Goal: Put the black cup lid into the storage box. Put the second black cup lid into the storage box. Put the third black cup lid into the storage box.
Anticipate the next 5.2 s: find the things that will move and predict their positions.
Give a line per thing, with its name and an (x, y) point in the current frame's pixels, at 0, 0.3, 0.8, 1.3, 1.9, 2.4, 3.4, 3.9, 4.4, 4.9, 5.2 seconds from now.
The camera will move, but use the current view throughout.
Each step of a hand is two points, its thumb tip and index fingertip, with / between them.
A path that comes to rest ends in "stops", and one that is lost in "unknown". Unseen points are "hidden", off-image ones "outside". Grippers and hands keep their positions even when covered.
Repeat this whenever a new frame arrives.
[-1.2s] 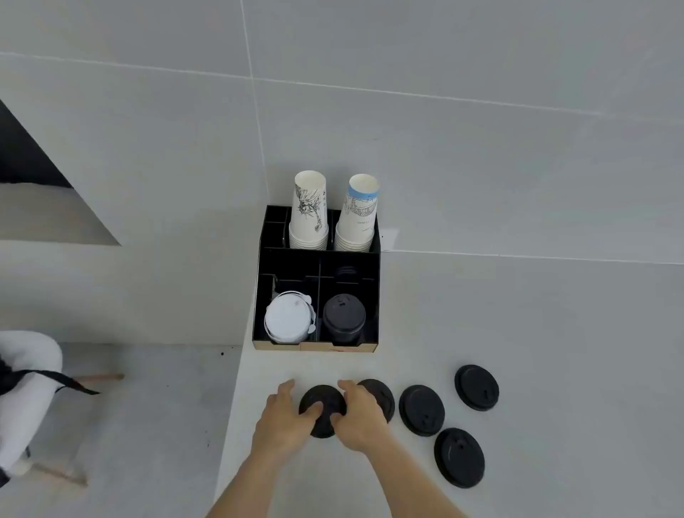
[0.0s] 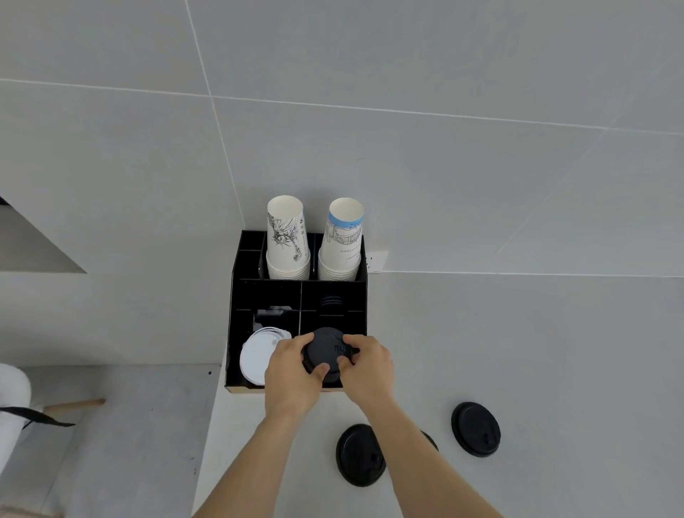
black cup lid: (361, 455) (361, 455) (361, 455) (364, 456) (334, 355) (326, 352) (327, 345) (327, 345) hidden hidden hidden
black cup lid: (430, 442) (430, 442) (430, 442) (430, 442) (430, 442) (430, 442) (421, 461) (366, 361) (326, 351) (330, 349) (338, 347)
left hand: (327, 366)/(314, 334) (325, 367)/(311, 335) (326, 377)/(319, 356) (359, 466)/(348, 441) (326, 364)/(318, 337) (325, 368)/(312, 339) (423, 473)/(409, 446) (360, 368)/(353, 340) (324, 364)/(311, 336) (328, 362)/(314, 335) (349, 343)/(344, 323)
right hand: (343, 357)/(348, 334) (345, 357)/(345, 333) (372, 381)/(373, 368) (375, 458)/(380, 428) (348, 355)/(351, 336) (339, 357)/(344, 331) (434, 454)/(437, 436) (388, 356)/(383, 344) (342, 349)/(342, 326) (349, 345)/(349, 326) (402, 339)/(397, 330)

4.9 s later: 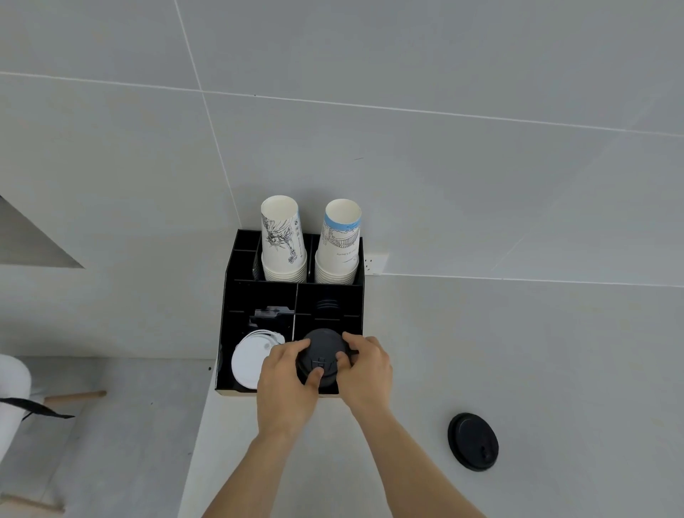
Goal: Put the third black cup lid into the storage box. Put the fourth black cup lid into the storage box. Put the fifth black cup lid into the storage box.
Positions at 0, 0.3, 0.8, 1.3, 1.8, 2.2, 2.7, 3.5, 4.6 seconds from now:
black cup lid: (472, 441) (472, 441) (474, 441) (460, 411) (329, 343) (323, 354) (322, 353) (322, 353) hidden
black cup lid: outside outside outside outside hidden hidden hidden outside (324, 348)
left hand: (320, 369)/(307, 340) (342, 350)/(337, 329) (475, 444)/(448, 410) (460, 421)/(449, 395) (327, 349)/(312, 325) (322, 365)/(305, 336) (315, 364)/(298, 336) outside/(440, 498) (317, 353)/(309, 324)
right hand: (342, 352)/(344, 331) (398, 348)/(392, 338) (493, 438)/(504, 415) (485, 411)/(483, 400) (351, 341)/(350, 326) (340, 353)/(341, 336) (367, 352)/(367, 340) outside (343, 343)/(344, 328)

